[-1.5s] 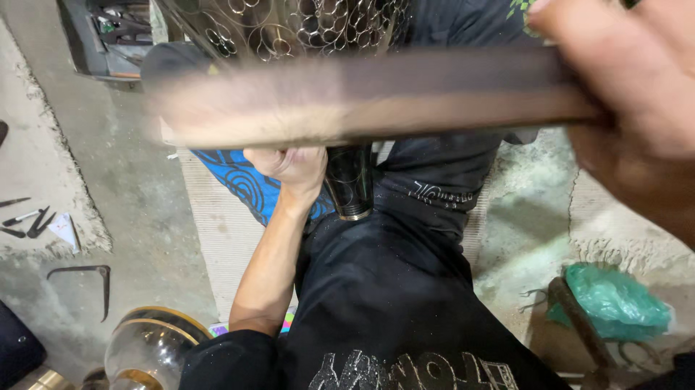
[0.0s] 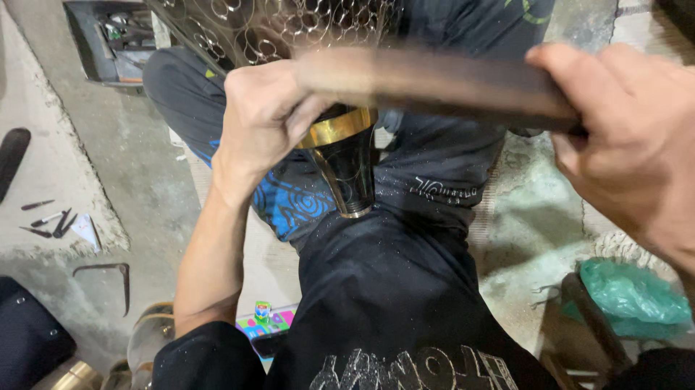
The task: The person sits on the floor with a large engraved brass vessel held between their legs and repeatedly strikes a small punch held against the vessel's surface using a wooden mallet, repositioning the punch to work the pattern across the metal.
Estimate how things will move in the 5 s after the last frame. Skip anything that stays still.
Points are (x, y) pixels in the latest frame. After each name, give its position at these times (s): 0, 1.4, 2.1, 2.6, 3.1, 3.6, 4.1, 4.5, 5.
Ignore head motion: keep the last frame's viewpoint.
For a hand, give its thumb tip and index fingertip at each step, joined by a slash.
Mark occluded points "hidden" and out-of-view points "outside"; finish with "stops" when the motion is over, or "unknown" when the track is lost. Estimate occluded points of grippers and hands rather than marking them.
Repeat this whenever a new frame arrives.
large engraved black and brass vase: (304, 32) (304, 32) outside outside (309, 13) stops
flat dark wooden mallet: (467, 87) (453, 119) (433, 128) (433, 128) (433, 128) (471, 104) (474, 74) (597, 81) (476, 56)
small metal punch with orange-brown grip: hidden outside outside outside (85, 18) (224, 76) (281, 78) (287, 94) (291, 83)
left hand: (335, 94)/(331, 82) outside outside outside (99, 20)/(96, 14) (249, 100)/(208, 56) (279, 102)/(277, 59) (283, 109)/(293, 82) (287, 100)/(281, 76)
right hand: (563, 111)/(546, 60) (440, 157)/(473, 116) outside outside (383, 23)/outside (439, 143)/(463, 109) (460, 142)/(478, 119) (470, 119)/(491, 111) (499, 120)/(509, 82)

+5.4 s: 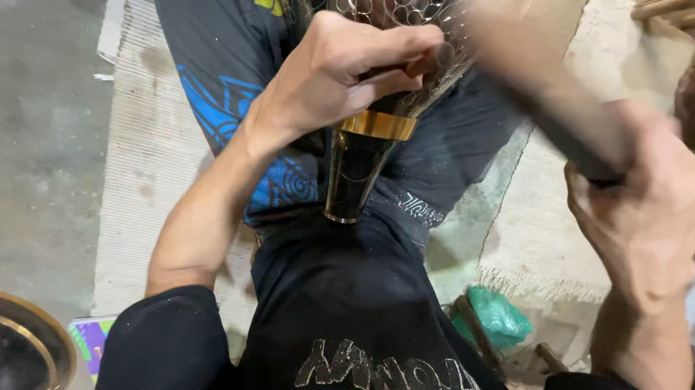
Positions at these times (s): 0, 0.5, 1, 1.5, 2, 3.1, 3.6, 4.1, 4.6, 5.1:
flat dark wooden mallet: (554, 97) (555, 70) (545, 50) (504, 82) (525, 83) (497, 148) (468, 132) (514, 169) (535, 118) (607, 93)
small metal punch with orange-brown grip: (429, 62) (370, 66) (362, 75) hidden hidden (464, 95) (483, 90) (478, 102) (480, 73) (460, 47)
left hand: (408, 80)/(412, 56) (400, 74)/(366, 39) (394, 75)/(359, 52) (383, 82)/(373, 67) (402, 76)/(390, 59) (438, 96)/(482, 83) (454, 103)/(503, 79) (442, 96)/(487, 97) (453, 82)/(494, 65) (439, 75)/(469, 31)
right hand: (588, 154)/(611, 126) (559, 131)/(607, 97) (588, 110)/(621, 59) (614, 104)/(635, 50) (631, 115)/(639, 63) (513, 193)/(526, 168) (464, 184)/(493, 145) (485, 180)/(536, 166) (557, 176)/(603, 149) (612, 159)/(663, 113)

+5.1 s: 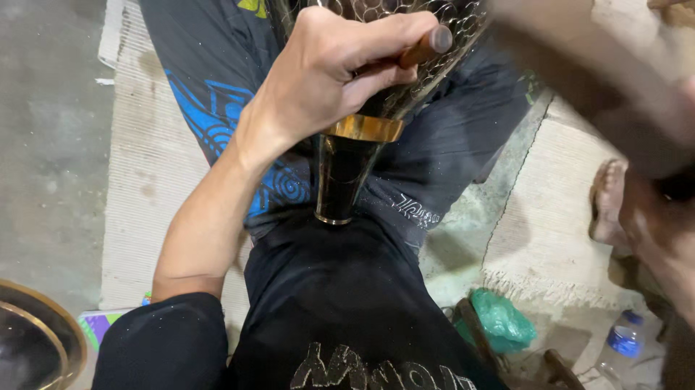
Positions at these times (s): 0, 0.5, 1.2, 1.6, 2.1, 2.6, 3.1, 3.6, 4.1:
flat dark wooden mallet: (597, 92) (636, 40) (561, 25) (522, 97) (521, 78) (688, 97) (518, 105) (574, 133) (586, 82)
small metal punch with orange-brown grip: (426, 48) (394, 48) (346, 70) (373, 65) (409, 57) (448, 49) (472, 46) (477, 67) (474, 41)
left hand: (409, 76)/(431, 31) (398, 69)/(386, 25) (383, 68)/(339, 51) (372, 84)/(365, 66) (395, 77)/(381, 59) (426, 75)/(447, 43) (438, 62)/(497, 25) (438, 74)/(482, 64) (444, 59)/(490, 30)
right hand: (603, 163)/(653, 114) (602, 85)/outside (606, 59)/outside (605, 77)/outside (620, 88)/outside (621, 153)/(669, 91) (529, 154)/(555, 102) (551, 151)/(609, 127) (611, 144)/(654, 105)

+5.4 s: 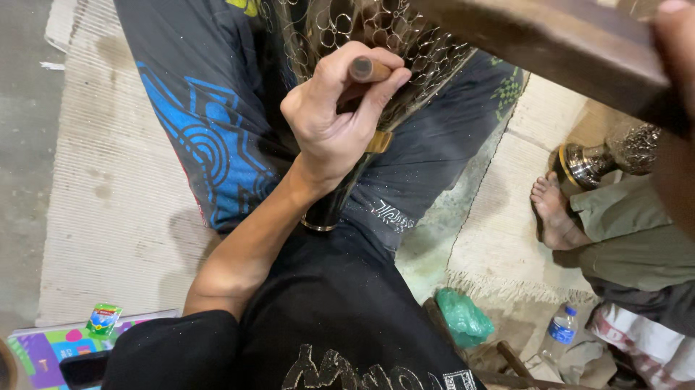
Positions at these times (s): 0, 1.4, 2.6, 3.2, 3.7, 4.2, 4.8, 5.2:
flat dark wooden mallet: (565, 54) (533, 86) (557, 82) (648, 30) (518, 38) (572, 44) (561, 109) (516, 133)
small metal punch with orange-brown grip: (371, 70) (473, 70) (465, 57) (407, 39) (425, 32) (445, 25) (475, 59) (469, 80)
left hand: (403, 71)/(372, 45) (445, 74)/(500, 48) (449, 77)/(480, 47) (420, 57)/(413, 17) (385, 71)/(373, 46) (426, 52)/(448, 8) (448, 73)/(498, 46) (439, 85)/(467, 70)
right hand: (614, 109)/(629, 50) (560, 143)/(584, 96) (597, 155)/(629, 121) (633, 79)/(645, 11) (652, 72)/outside (645, 128)/(649, 45) (570, 155)/(620, 124) (522, 173)/(559, 154)

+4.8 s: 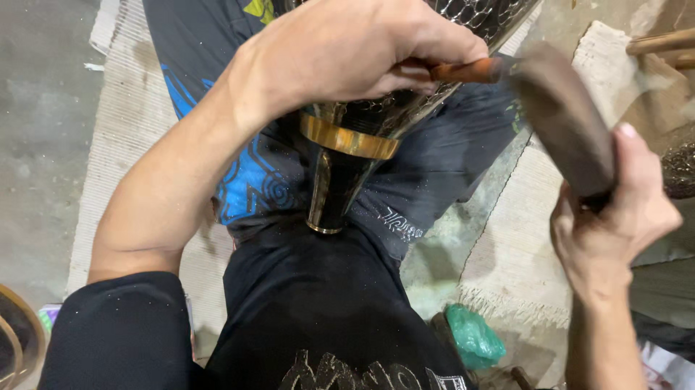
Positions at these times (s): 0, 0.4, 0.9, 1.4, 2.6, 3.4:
flat dark wooden mallet: (567, 125) (523, 148) (594, 138) (642, 115) (532, 50) (648, 106)
small metal punch with orange-brown grip: (465, 71) (463, 92) (470, 70) (457, 47) hidden (441, 44)
left hand: (438, 85)/(486, 60) (433, 97)/(461, 83) (449, 79)/(490, 59) (434, 73)/(474, 36) (393, 56)/(373, 38) (414, 71)/(438, 35)
right hand: (577, 173)/(627, 143) (529, 189)/(566, 172) (530, 172)/(610, 156) (611, 160)/(662, 111) (653, 106)/(657, 48) (624, 180)/(642, 148)

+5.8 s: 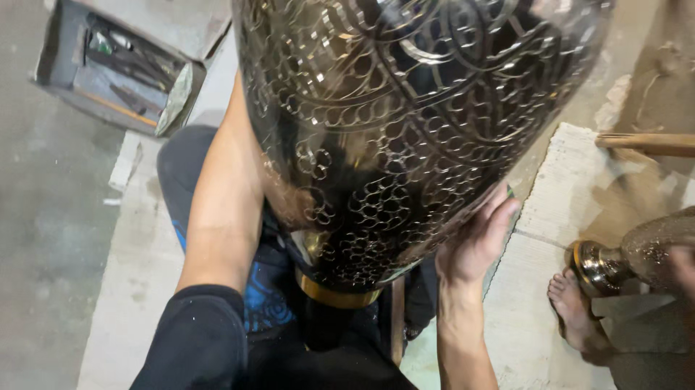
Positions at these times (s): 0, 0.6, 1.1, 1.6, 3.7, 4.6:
large engraved black and brass vase: (391, 130) (386, 125) (377, 140) (377, 140) (400, 116) (389, 150)
small metal punch with orange-brown grip: hidden hidden (173, 65) (184, 201) hidden (116, 139)
right hand: (516, 200)/(489, 154) (472, 159)/(439, 137) (502, 219)/(505, 186) (511, 265)/(523, 257) (407, 143)/(414, 132) (418, 197)/(423, 182)

